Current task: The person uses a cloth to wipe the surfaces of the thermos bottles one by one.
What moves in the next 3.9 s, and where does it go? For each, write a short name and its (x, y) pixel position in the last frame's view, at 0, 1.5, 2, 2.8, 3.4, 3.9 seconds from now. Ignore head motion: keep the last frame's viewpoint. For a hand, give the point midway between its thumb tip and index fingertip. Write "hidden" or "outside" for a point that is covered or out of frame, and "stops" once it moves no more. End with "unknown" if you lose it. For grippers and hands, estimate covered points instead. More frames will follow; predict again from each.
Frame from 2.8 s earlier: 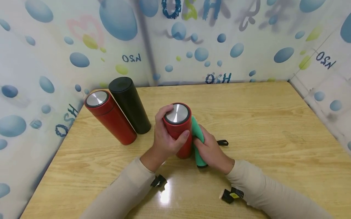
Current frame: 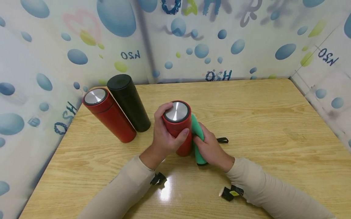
red thermos bottle with silver top: (180, 128) (181, 127) (166, 126) (164, 134) (165, 133) (177, 129)
green cloth with black edge: (198, 139) (201, 133) (204, 128) (203, 131) (203, 131) (196, 146)
left hand: (176, 116) (183, 112) (184, 112) (188, 120) (187, 120) (185, 114)
right hand: (188, 129) (196, 122) (203, 118) (200, 119) (200, 120) (192, 123)

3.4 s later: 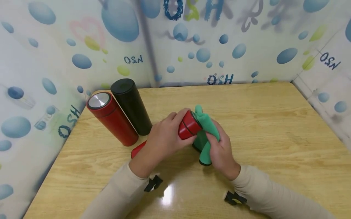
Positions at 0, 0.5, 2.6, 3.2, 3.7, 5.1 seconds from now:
red thermos bottle with silver top: (168, 136) (180, 133) (191, 139) (163, 122) (158, 119) hidden
green cloth with black edge: (206, 134) (198, 150) (202, 162) (194, 143) (192, 147) hidden
left hand: (189, 123) (188, 117) (197, 129) (157, 102) (149, 99) unknown
right hand: (203, 123) (194, 126) (189, 136) (191, 133) (186, 137) unknown

